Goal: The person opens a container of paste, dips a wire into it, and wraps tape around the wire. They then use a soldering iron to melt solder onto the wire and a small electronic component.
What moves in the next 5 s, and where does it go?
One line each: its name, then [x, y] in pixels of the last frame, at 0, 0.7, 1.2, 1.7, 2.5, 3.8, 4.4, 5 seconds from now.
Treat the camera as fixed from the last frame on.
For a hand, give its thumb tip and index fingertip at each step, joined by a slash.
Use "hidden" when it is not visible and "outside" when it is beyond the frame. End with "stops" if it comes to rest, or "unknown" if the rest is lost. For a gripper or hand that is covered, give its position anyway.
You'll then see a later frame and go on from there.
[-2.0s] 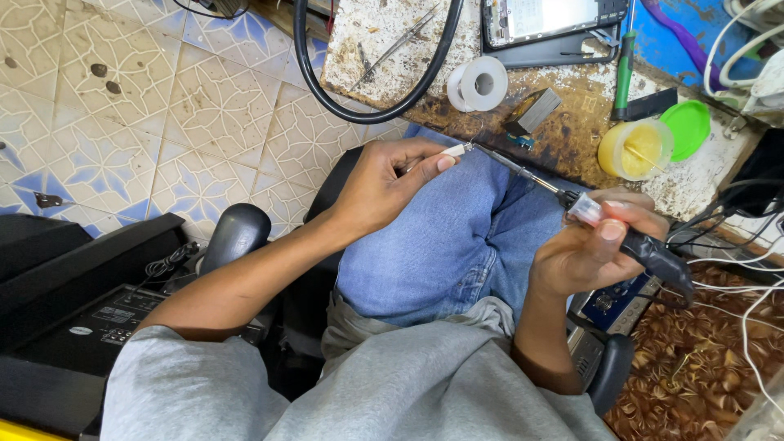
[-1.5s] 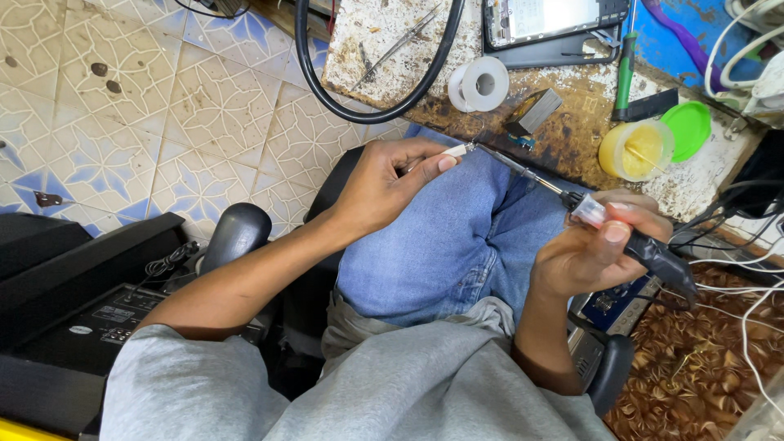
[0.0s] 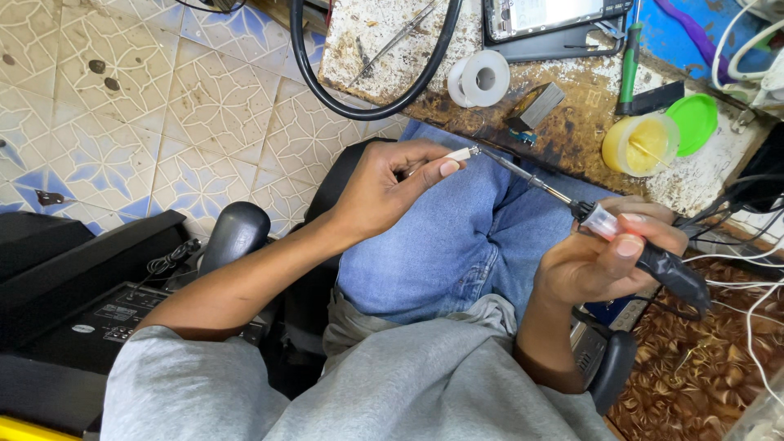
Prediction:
black-handled soldering iron: [598, 219] [599, 220] [598, 219] [596, 219] [620, 220] [607, 210] stops
left hand: [453, 174]/[465, 172] [452, 173]/[464, 170] [452, 173]/[463, 170] [451, 173]/[464, 169] [452, 173]/[462, 175] [464, 164]/[458, 179] [462, 165]/[454, 179] [465, 170]/[445, 189]
right hand: [635, 247]/[629, 236] [638, 246]/[631, 239] [636, 244]/[627, 235] [633, 244]/[627, 236] [658, 248]/[651, 238] [626, 229]/[624, 216] [631, 230]/[628, 216] [632, 231]/[627, 218]

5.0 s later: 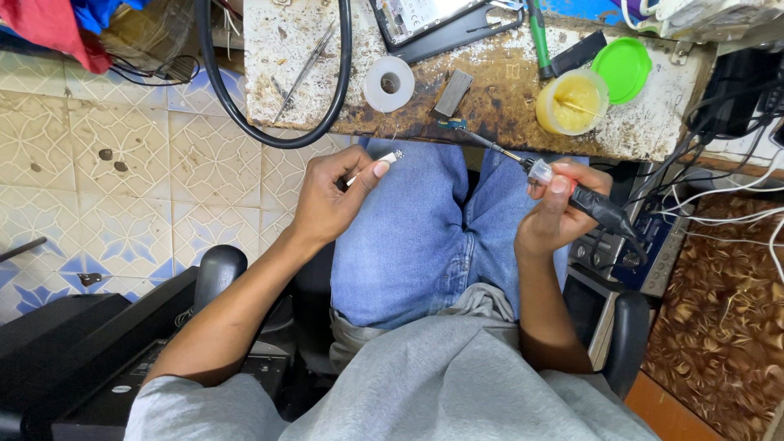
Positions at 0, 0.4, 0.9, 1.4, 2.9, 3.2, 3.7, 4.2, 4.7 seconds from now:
black-handled soldering iron: [543, 174] [544, 175] [559, 174] [552, 173] [566, 182] [571, 188] [599, 200] [704, 176] outside
short white wire with connector: [386, 160] [387, 161] [389, 162] [388, 162] [348, 157] [269, 97] [294, 79] [295, 87] [299, 73]
left hand: [387, 170]/[377, 192] [388, 171]/[375, 195] [389, 170]/[377, 194] [389, 171]/[376, 195] [344, 170]/[348, 190] [277, 106]/[291, 109] [319, 90]/[308, 78] [318, 94]/[309, 83] [302, 87]/[304, 81]
right hand: [565, 189]/[562, 177] [565, 189]/[562, 178] [584, 189]/[578, 178] [579, 186]/[576, 178] [589, 194]/[587, 185] [602, 203]/[595, 191] [639, 223]/[625, 199] outside/[744, 237] outside

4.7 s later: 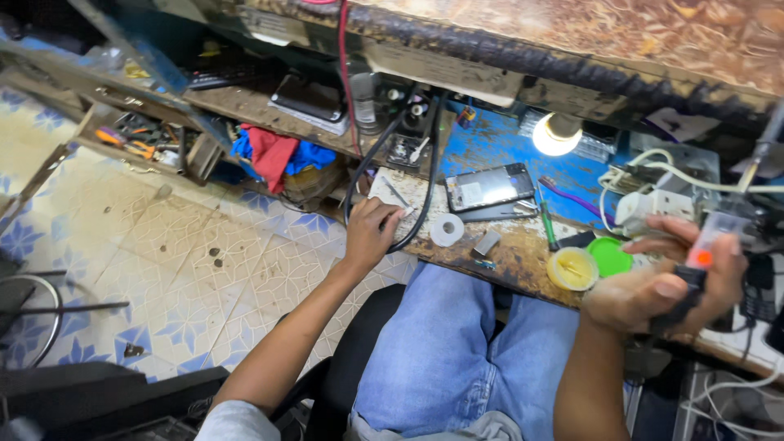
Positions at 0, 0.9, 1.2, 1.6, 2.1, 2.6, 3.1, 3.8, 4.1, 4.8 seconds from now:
black-handled soldering iron: [719, 233] [689, 253] [682, 271] [671, 273] [663, 272] [657, 273] [649, 271] [635, 269] [633, 268] [625, 266]
right hand: [682, 292]/[735, 248] [661, 312]/[696, 283] [664, 322]/[691, 297] [662, 324]/[684, 299] [660, 320]/[677, 297] [657, 322]/[672, 297] [652, 318]/[663, 294] [640, 314]/[650, 289] [639, 312]/[647, 285] [634, 307]/[641, 283]

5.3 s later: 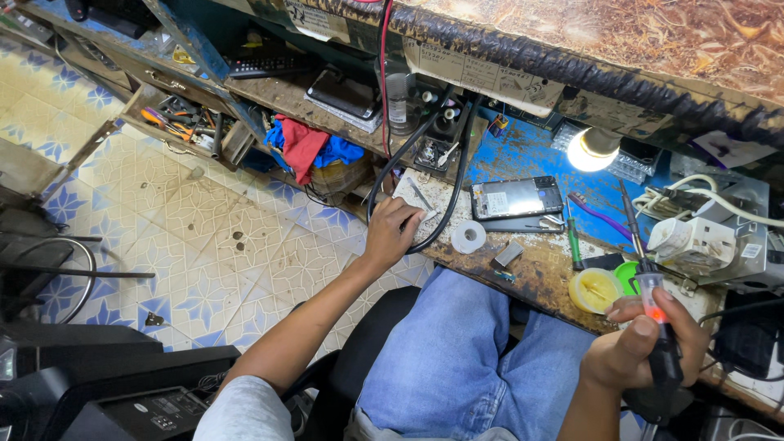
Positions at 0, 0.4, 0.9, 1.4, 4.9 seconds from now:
black-handled soldering iron: [649, 284] [573, 264] [572, 255] [575, 255] [580, 254]
right hand: [654, 328]/[663, 303] [556, 292]/[561, 274] [556, 279]/[561, 259] [558, 278]/[563, 258] [563, 277]/[569, 259]

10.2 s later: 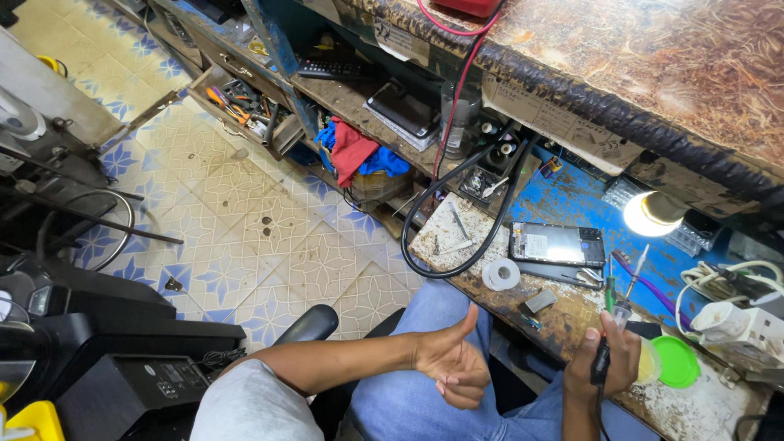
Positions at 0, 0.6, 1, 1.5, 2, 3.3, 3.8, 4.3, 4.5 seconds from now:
left hand: [478, 310]/[451, 383] [482, 315]/[456, 386] [483, 314]/[456, 384] [485, 318]/[458, 386] [487, 321]/[460, 388] [492, 323]/[463, 387] stops

